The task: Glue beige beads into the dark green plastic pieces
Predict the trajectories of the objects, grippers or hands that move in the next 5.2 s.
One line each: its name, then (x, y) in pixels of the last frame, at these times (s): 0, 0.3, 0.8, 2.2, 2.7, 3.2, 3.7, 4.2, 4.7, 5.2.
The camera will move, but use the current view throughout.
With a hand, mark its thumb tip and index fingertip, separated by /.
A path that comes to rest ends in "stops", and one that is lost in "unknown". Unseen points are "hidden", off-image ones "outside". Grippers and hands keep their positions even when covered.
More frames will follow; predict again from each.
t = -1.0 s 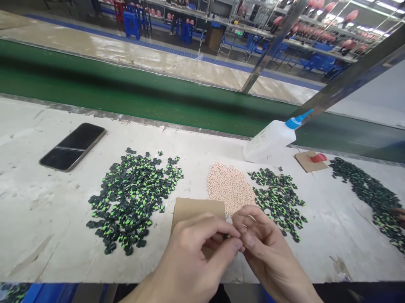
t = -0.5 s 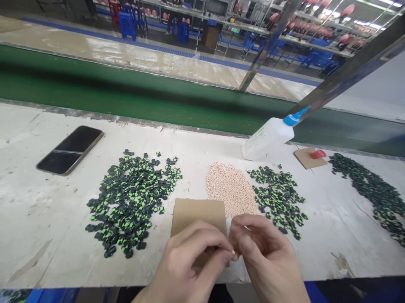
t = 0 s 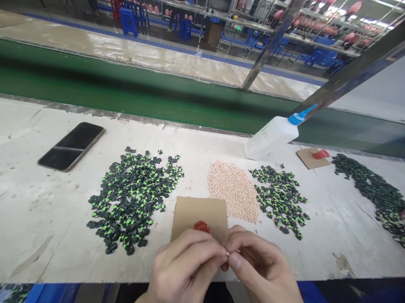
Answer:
dark green plastic piece: hidden hidden (189, 233) (220, 268) (220, 254) (269, 207) hidden hidden hidden hidden
small beige bead: (227, 253) (227, 248) (214, 240) (223, 266) hidden hidden hidden hidden hidden hidden
small beige bead: hidden hidden hidden hidden hidden hidden hidden (247, 242) (230, 257) (224, 255)
left hand: (198, 248)/(212, 257) (183, 246)/(192, 249) (170, 237)/(181, 236) (208, 264)/(206, 265) (225, 277)/(211, 254) (121, 151)/(121, 145) (110, 153)/(112, 150) (203, 245)/(222, 251) unknown
right hand: (212, 250)/(209, 256) (212, 247)/(211, 257) (207, 243)/(199, 245) (205, 263)/(206, 272) unknown

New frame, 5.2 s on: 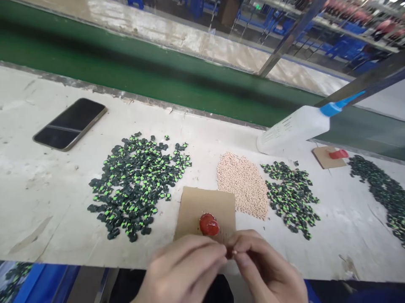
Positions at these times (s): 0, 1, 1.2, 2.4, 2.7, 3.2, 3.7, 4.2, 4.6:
dark green plastic piece: hidden (196, 226) (206, 241) (230, 274) (252, 237) (272, 203) hidden hidden hidden
small beige bead: (234, 252) (227, 236) (237, 247) hidden hidden hidden hidden hidden hidden
small beige bead: hidden hidden hidden hidden hidden hidden hidden (259, 236) (242, 248)
left hand: (187, 249)/(204, 249) (171, 230)/(188, 226) (185, 243)/(195, 237) (224, 284)/(208, 272) (198, 279)/(191, 251) (149, 199)/(156, 194) (130, 200)/(156, 202) (189, 230)/(207, 226) (210, 240)/(227, 254)
right hand: (218, 244)/(215, 253) (217, 238)/(212, 240) (219, 243)/(218, 252) unknown

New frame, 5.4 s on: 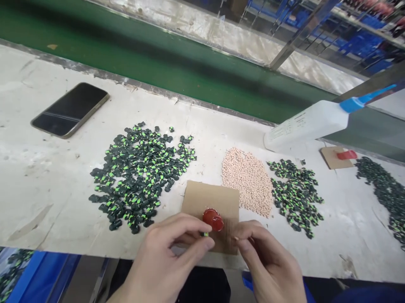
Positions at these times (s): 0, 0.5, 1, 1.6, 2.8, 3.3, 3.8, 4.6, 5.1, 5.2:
dark green plastic piece: (206, 234) (199, 221) (205, 226) (234, 255) (306, 224) hidden hidden hidden hidden hidden
small beige bead: (236, 238) (224, 230) (234, 235) (244, 255) hidden hidden hidden hidden hidden hidden
dark green plastic piece: hidden hidden hidden hidden hidden hidden (189, 195) (241, 246) (232, 239) (229, 240)
small beige bead: hidden hidden hidden hidden hidden hidden hidden (260, 238) (251, 246) (249, 248)
left hand: (192, 239)/(199, 238) (181, 222)/(192, 223) (187, 227)/(200, 225) (214, 251)/(220, 252) unknown
right hand: (219, 237)/(216, 246) (213, 229)/(208, 235) (220, 231)/(217, 240) (225, 247)/(225, 257) (273, 187)/(268, 189) unknown

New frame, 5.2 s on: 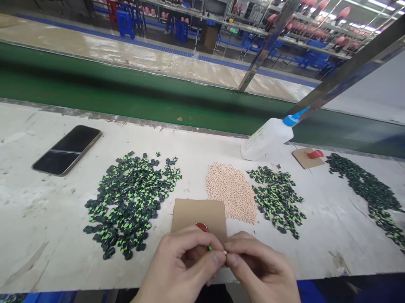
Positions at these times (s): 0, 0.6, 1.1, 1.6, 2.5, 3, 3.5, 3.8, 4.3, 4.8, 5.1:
dark green plastic piece: (210, 248) (199, 257) (184, 231) (186, 233) (220, 269) (219, 273) (219, 269) (221, 266) (275, 206) hidden hidden
small beige bead: (225, 252) (222, 259) (213, 240) (215, 242) (227, 268) (222, 269) (221, 264) (222, 263) hidden hidden hidden
left hand: (207, 251)/(208, 260) (193, 263)/(196, 269) (168, 235)/(177, 234) (168, 236)/(180, 231) (201, 271)/(212, 263) (202, 273)/(216, 271) unknown
right hand: (206, 253)/(205, 255) (209, 256)/(207, 267) (205, 243)/(197, 245) (208, 246)/(202, 250) (212, 267)/(212, 270) (206, 266)/(208, 278) (199, 281)/(213, 255) (202, 273)/(205, 263) (259, 201)/(256, 203) (214, 192)/(206, 193) (217, 192)/(207, 194)

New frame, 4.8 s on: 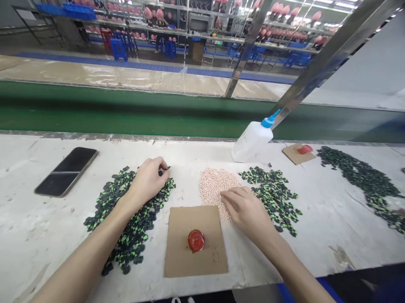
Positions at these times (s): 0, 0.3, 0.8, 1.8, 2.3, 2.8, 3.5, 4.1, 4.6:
dark green plastic piece: (161, 172) (163, 171) (157, 202) (215, 242) (204, 251) (194, 247) (183, 242) (185, 245) (208, 269)
small beige bead: hidden hidden hidden (229, 240) (217, 252) (213, 267) (211, 245) (216, 247) (219, 269)
left hand: (156, 168)/(153, 164) (150, 172)/(152, 170) (150, 200)/(144, 205) (205, 240)/(218, 245) (203, 254)/(203, 258) (196, 273)/(198, 273) (169, 247)/(177, 245) (169, 250)/(179, 243) (195, 274)/(197, 268)
right hand: (210, 196)/(202, 198) (212, 195)/(204, 199) (206, 192)/(198, 198) (215, 241)/(217, 244) (203, 256)/(205, 257) (199, 264)/(199, 275) (206, 252)/(196, 253) (206, 247)/(203, 255) (205, 267)/(204, 272)

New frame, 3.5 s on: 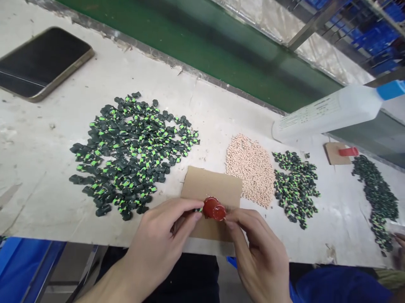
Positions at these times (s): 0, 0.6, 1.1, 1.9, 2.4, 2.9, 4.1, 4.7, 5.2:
dark green plastic piece: (199, 210) (205, 216) (245, 256) (246, 259) (289, 198) hidden hidden hidden hidden
small beige bead: (225, 219) (240, 226) (256, 257) (250, 258) hidden hidden hidden hidden hidden
dark green plastic piece: hidden hidden hidden hidden hidden (184, 130) (191, 165) hidden hidden
small beige bead: hidden hidden hidden hidden hidden hidden hidden (276, 226) (259, 237)
left hand: (179, 209)/(191, 210) (180, 213)/(199, 212) (220, 251)/(235, 253) (243, 253)/(219, 248) (173, 132)/(177, 120) (168, 122)/(164, 121) (178, 158)/(160, 157) (227, 213)/(234, 217) (239, 233)/(232, 245)
right hand: (214, 222)/(206, 222) (224, 221)/(220, 228) (231, 246)/(237, 255) (221, 246)/(225, 262) (274, 197)/(264, 193) (244, 180)/(235, 174) (238, 174)/(226, 175) (255, 216)/(258, 222) (233, 230)/(252, 244)

